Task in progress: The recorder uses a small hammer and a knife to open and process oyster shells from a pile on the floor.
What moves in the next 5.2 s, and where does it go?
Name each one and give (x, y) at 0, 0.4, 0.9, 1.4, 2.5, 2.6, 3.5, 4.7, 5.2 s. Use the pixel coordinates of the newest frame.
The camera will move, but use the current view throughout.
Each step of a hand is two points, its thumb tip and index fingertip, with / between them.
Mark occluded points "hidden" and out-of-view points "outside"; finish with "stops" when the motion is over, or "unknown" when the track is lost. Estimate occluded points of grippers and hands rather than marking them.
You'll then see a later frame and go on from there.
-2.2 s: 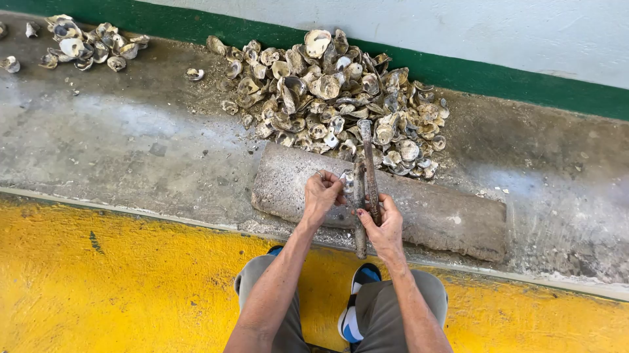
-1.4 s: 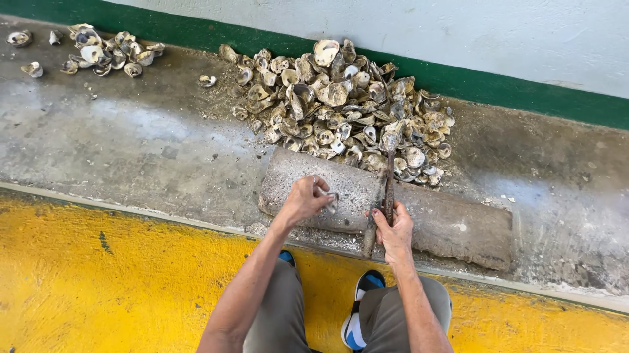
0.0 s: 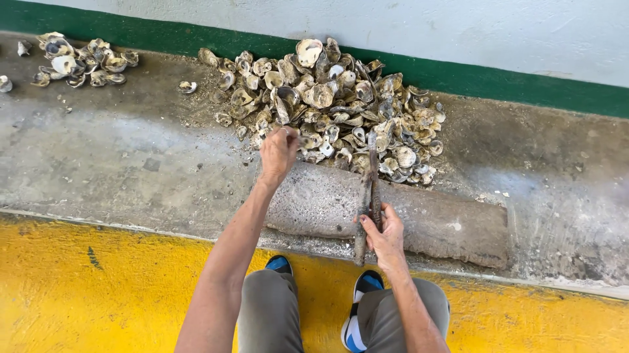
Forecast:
small hammer with rusty brown handle: (374, 178) (371, 183) (363, 186) (361, 188) (368, 185) (375, 183) (371, 187) (361, 195) (353, 178)
grey metal shucking knife: (363, 218) (362, 220) (356, 222) (355, 222) (345, 218) (338, 217) (322, 206) (321, 206) (346, 219)
small cream and brown oyster shell: (293, 134) (344, 185) (343, 185) (341, 186) (348, 195) stops
left hand: (297, 139)/(296, 138) (333, 176)/(334, 173) (337, 179)/(336, 176) (338, 182)/(337, 178) (350, 242)/(343, 215) (337, 231)/(334, 207) (327, 213)/(320, 198) (326, 213)/(320, 199) (351, 230)/(332, 204)
right hand: (363, 216)/(367, 208) (362, 219)/(366, 210) (355, 221)/(360, 210) (353, 221)/(359, 212) (360, 220)/(366, 213) (368, 217)/(371, 212) (382, 227)/(390, 201) (370, 227)/(372, 200) (348, 212)/(362, 200)

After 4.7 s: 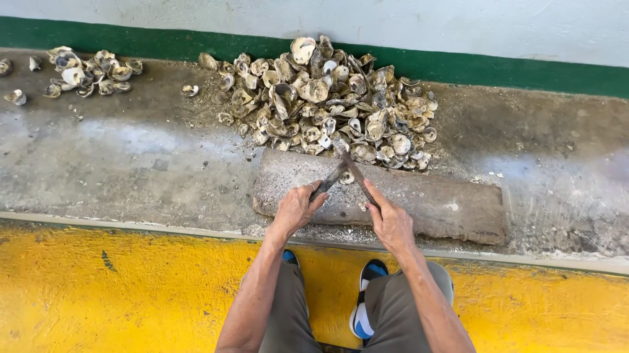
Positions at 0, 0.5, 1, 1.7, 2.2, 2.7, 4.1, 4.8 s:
small hammer with rusty brown handle: (358, 176) (350, 162) (353, 163) (363, 159) (363, 162) (360, 162) (382, 146) (352, 160)
grey metal shucking knife: (321, 189) (345, 200) (349, 208) (356, 207) (358, 208) (356, 209) (374, 201) (351, 206)
small cream and brown oyster shell: (346, 177) (346, 177) (335, 170) (327, 173) (295, 163) (142, 62) stops
white and grey oyster shell: hidden hidden hidden hidden hidden (265, 138) (340, 173) (341, 173)
left hand: (326, 195)/(320, 183) (351, 210)/(331, 188) (333, 174)/(331, 164) (319, 170)/(317, 168) (284, 154)/(288, 156) (268, 141)/(269, 140) (332, 168)/(331, 169) (325, 179)/(331, 175)
right hand: (368, 206)/(368, 180) (347, 194)/(359, 182) (349, 195)/(360, 184) (358, 193)/(366, 181) (357, 193)/(364, 184) (356, 194)/(364, 183) (374, 187)/(381, 176) (350, 193)/(359, 179)

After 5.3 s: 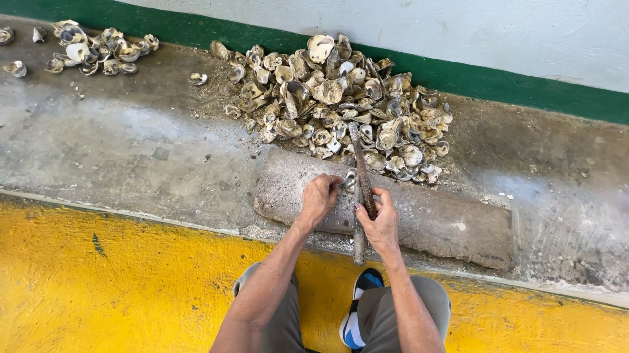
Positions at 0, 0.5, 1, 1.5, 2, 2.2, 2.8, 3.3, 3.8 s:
small hammer with rusty brown handle: (362, 170) (358, 171) (379, 188) (373, 200) (377, 195) (397, 184) (384, 188) (371, 195) (367, 181)
grey metal shucking knife: (359, 219) (353, 217) (334, 203) (332, 205) (333, 206) (334, 205) (333, 206) (332, 206) (361, 223)
left hand: (336, 186)/(341, 182) (357, 236)/(347, 203) (327, 215)/(328, 194) (333, 214)/(332, 195) (332, 215)/(331, 194) (332, 215)/(331, 194) (333, 215)/(331, 194) (331, 214)/(331, 193) (366, 243)/(347, 208)
right hand: (359, 207)/(369, 192) (355, 204)/(366, 192) (383, 219)/(391, 204) (381, 231)/(388, 205) (388, 230)/(391, 201) (400, 226)/(413, 199) (389, 226)/(397, 201) (381, 229)/(381, 204) (361, 213)/(371, 201)

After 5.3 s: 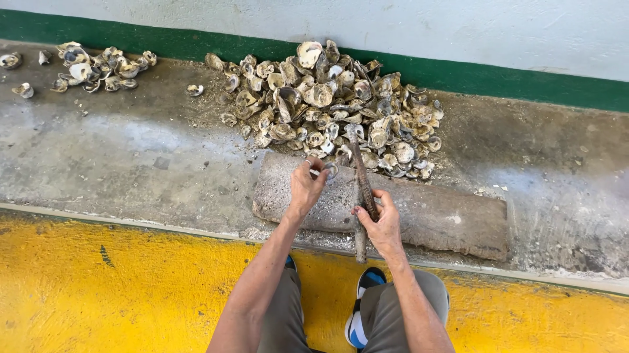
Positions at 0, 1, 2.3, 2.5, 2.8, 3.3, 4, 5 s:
small hammer with rusty brown handle: (362, 175) (363, 171) (386, 167) (388, 168) (369, 173) stops
grey metal shucking knife: (359, 217) (358, 218) (375, 214) (375, 215) (363, 219) stops
white and grey oyster shell: (328, 171) (174, 83) hidden hidden hidden hidden hidden hidden
left hand: (325, 168)/(323, 167) (200, 107)/(178, 92) (338, 188)/(342, 186) (335, 192)/(333, 180) (333, 194)/(331, 186) (330, 193)/(330, 183) (325, 192)/(329, 184) (333, 197)/(334, 182)
right hand: (358, 208)/(366, 194) (358, 207)/(366, 196) (375, 202)/(383, 191) (375, 203)/(383, 194) (362, 209)/(370, 196) stops

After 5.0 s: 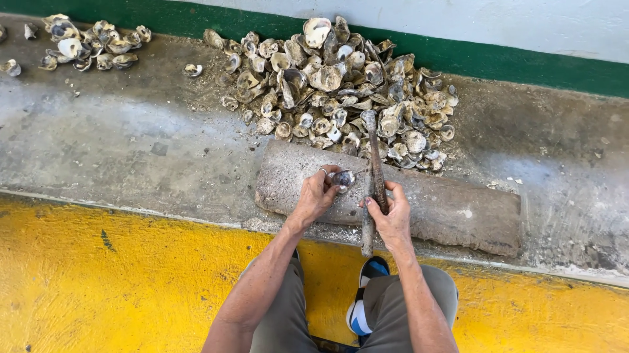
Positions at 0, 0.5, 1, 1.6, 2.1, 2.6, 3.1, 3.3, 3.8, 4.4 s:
small hammer with rusty brown handle: (375, 162) (370, 165) (396, 152) (383, 161) (373, 166) (368, 170) stops
grey metal shucking knife: (369, 209) (366, 211) (381, 210) (374, 211) (369, 215) (367, 218) (365, 218) (363, 218) stops
dark purplish oyster shell: (343, 179) (342, 179) (335, 164) (342, 181) (338, 184) stops
left hand: (337, 186)/(338, 170) (336, 184)/(337, 168) (324, 173)/(324, 163) (329, 181)/(330, 174) (324, 182)/(326, 176) (326, 180)/(326, 175) (328, 181)/(327, 176) (330, 179)/(328, 171) (315, 170)/(320, 165) (364, 225)/(349, 192)
right hand: (368, 200)/(377, 185) (365, 202)/(374, 187) (384, 197)/(391, 184) (373, 201)/(381, 188) (367, 204)/(374, 189) (365, 207)/(371, 193) stops

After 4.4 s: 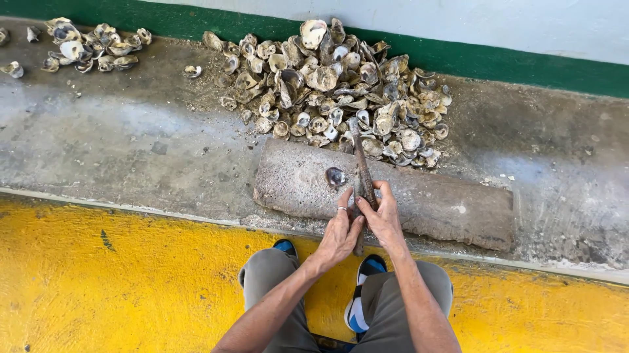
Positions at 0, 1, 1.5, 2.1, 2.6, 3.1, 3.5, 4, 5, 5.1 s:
small hammer with rusty brown handle: (363, 165) (365, 185) (372, 184) (370, 177) (381, 171) (375, 182) (367, 177) stops
grey metal shucking knife: (358, 208) (329, 195) (332, 194) (332, 195) (330, 196) (331, 194) (331, 195) (329, 194) (328, 192) (339, 200)
left hand: (361, 218)/(346, 186) (326, 202)/(332, 179) (326, 202)/(334, 181) (323, 203)/(332, 182) (323, 201)/(331, 181) (323, 202)/(332, 181) (324, 202)/(332, 182) (322, 200)/(327, 180) (325, 204)/(329, 182) (336, 207)/(324, 184)
right hand: (358, 199)/(367, 187) (377, 220)/(380, 192) (385, 217)/(386, 192) (384, 219)/(387, 192) (392, 216)/(398, 190) (384, 216)/(384, 194) (379, 220)/(379, 197) (383, 222)/(384, 194) (373, 212)/(380, 189) (361, 211)/(370, 192)

